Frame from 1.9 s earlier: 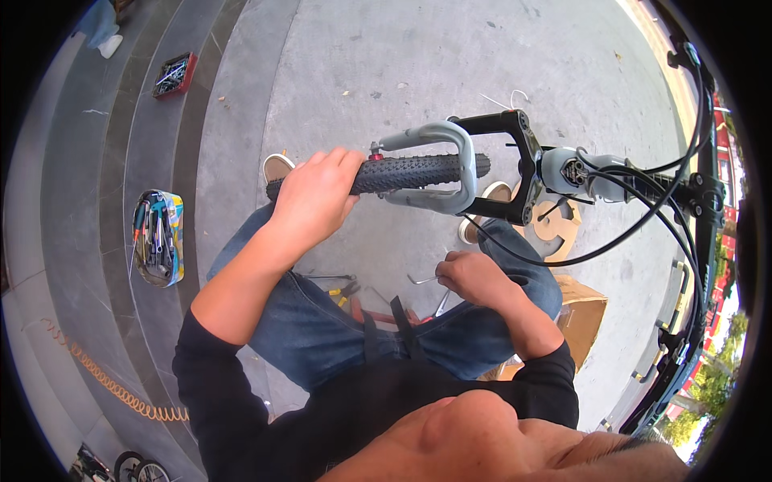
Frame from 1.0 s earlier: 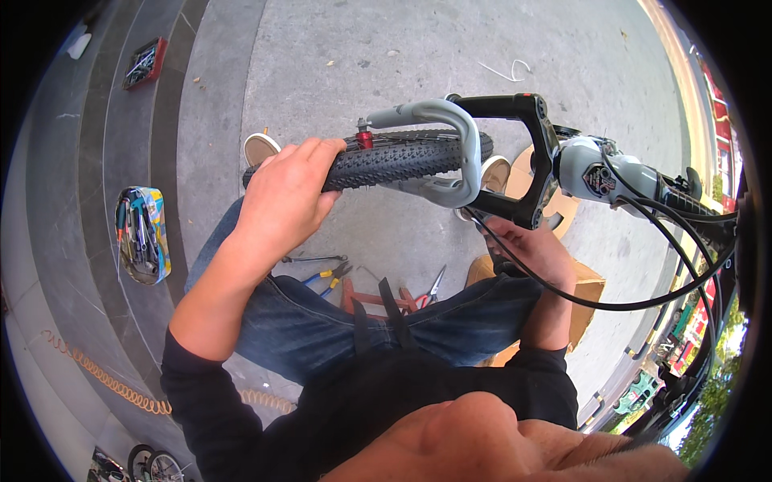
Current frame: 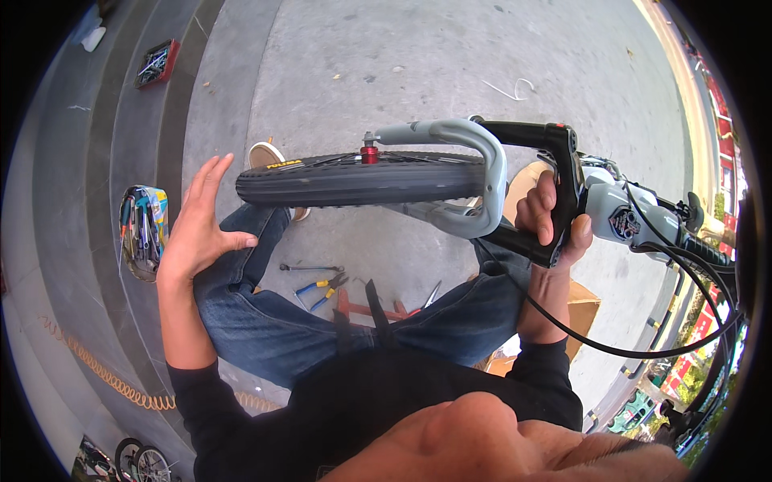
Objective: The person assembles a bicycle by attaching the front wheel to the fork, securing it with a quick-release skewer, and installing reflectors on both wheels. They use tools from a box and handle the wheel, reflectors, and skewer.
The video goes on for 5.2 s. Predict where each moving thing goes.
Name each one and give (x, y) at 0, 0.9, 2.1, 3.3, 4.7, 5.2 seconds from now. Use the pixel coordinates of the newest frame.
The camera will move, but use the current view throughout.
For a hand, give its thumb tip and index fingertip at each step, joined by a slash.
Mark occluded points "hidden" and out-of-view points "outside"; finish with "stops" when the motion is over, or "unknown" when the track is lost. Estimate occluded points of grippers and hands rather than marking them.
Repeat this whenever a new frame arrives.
grey and black bicycle: (609, 211) (606, 210) (609, 209) (604, 210) (579, 198) (581, 206)
silver hex key: hidden hidden hidden hidden (443, 91) (405, 110)
left hand: (243, 249)/(228, 155) (287, 227)/(286, 133) (250, 207)/(255, 167) (265, 210)/(263, 163) (372, 201)/(387, 160) (362, 202)/(387, 163)
right hand: (592, 223)/(547, 197) (589, 222)/(543, 196) (598, 225)/(546, 194) (592, 224)/(540, 193) (445, 72)/(443, 69) (400, 116)/(394, 114)

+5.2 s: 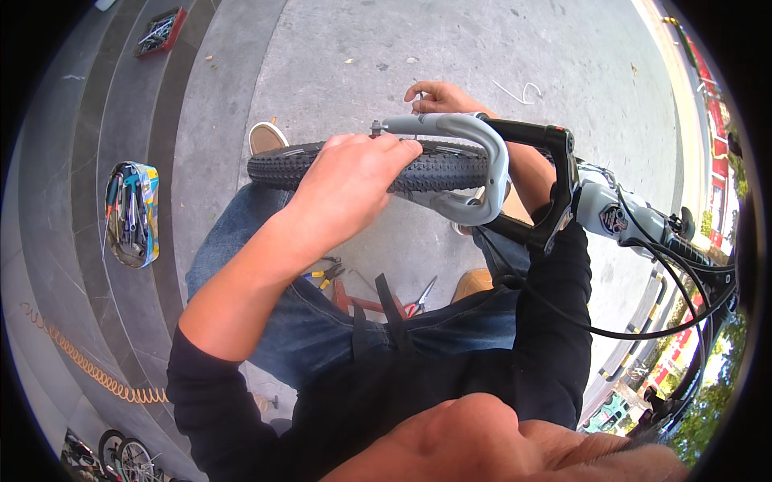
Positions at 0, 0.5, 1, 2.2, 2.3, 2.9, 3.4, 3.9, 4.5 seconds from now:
grey and black bicycle: (603, 211) (600, 209) (601, 209) (593, 202) (591, 197) (589, 174) (579, 161) (587, 172) (591, 169)
silver hex key: (421, 100) (416, 101) (414, 106) (450, 58) (485, 59) (529, 247) (513, 232) (524, 241) (512, 230)
left hand: (383, 189)/(415, 150) (385, 186)/(414, 148) (385, 190)/(414, 149) (391, 184)/(414, 149) (392, 183)/(412, 148) (398, 163)/(395, 130) (390, 164)/(394, 131) (399, 183)/(410, 135) (388, 180)/(398, 134)
right hand: (415, 105)/(408, 103) (408, 107)/(404, 108) (414, 93)/(402, 101) (457, 57)/(448, 55) (492, 62)/(485, 58) (551, 186)/(539, 180) (537, 158)/(507, 158) (547, 173)/(509, 153) (543, 165)/(506, 159)

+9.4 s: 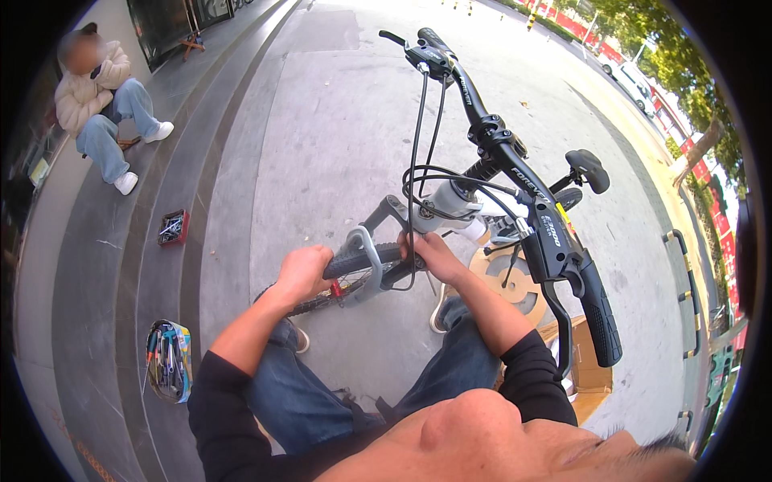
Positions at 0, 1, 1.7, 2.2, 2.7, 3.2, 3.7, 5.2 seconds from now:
silver hex key: (431, 281) (432, 284) (431, 280) (431, 280) (430, 282) (428, 283) (427, 283) (449, 280)
right hand: (408, 232)/(401, 249) (410, 231)/(402, 245) (413, 230)/(404, 243) (414, 229)/(404, 241) (410, 233)/(403, 245) (406, 234)/(398, 247) (408, 227)/(395, 240) (431, 242)/(422, 246)

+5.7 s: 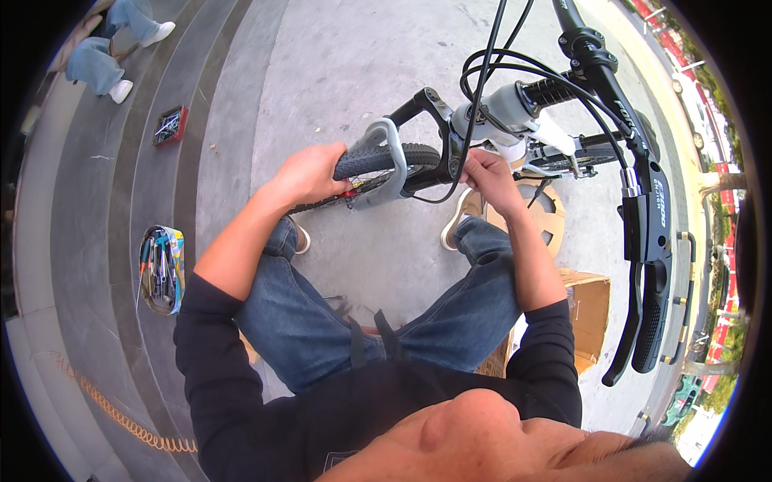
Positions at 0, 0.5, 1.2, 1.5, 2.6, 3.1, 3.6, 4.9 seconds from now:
silver hex key: (480, 202) (472, 199) hidden hidden hidden (430, 119) hidden (390, 191)
left hand: (344, 186)/(340, 162) (346, 184)/(342, 163) (352, 186)/(346, 162) (355, 189)/(353, 163) (276, 224)/(272, 154) (286, 215)/(284, 148) (313, 178)/(315, 142) (316, 172)/(317, 142)
right hand: (461, 154)/(455, 169) (465, 152)/(458, 148) (480, 140)/(448, 132) (457, 133)/(438, 135) (473, 134)/(448, 137) (470, 132)/(443, 135) (459, 122)/(433, 127) (383, 192)/(390, 188)

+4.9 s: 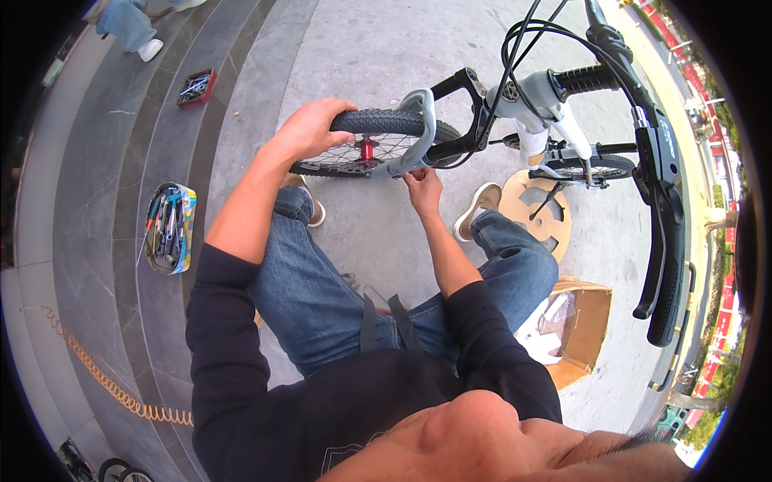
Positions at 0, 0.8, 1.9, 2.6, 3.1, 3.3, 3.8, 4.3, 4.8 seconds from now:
grey and black bicycle: (528, 96) (529, 97) (526, 97) (523, 99) (518, 98) (510, 100) (503, 104) (515, 100) (495, 109)
silver hex key: (411, 174) (410, 175) (410, 175) (411, 174) (408, 175) (432, 174) (459, 170) stops
left hand: (350, 137)/(354, 110) (349, 139)/(354, 110) (350, 139)/(354, 110) (349, 139)/(353, 112) (348, 141)/(352, 113) (358, 101)/(352, 88) outside outside outside
right hand: (405, 173)/(412, 171) (404, 174)/(410, 172) (405, 173)/(411, 171) (403, 175)/(411, 173) (407, 176)/(413, 173) (431, 181)/(430, 174) (459, 120)/(450, 116) (456, 125)/(451, 127) (458, 117)/(453, 123)

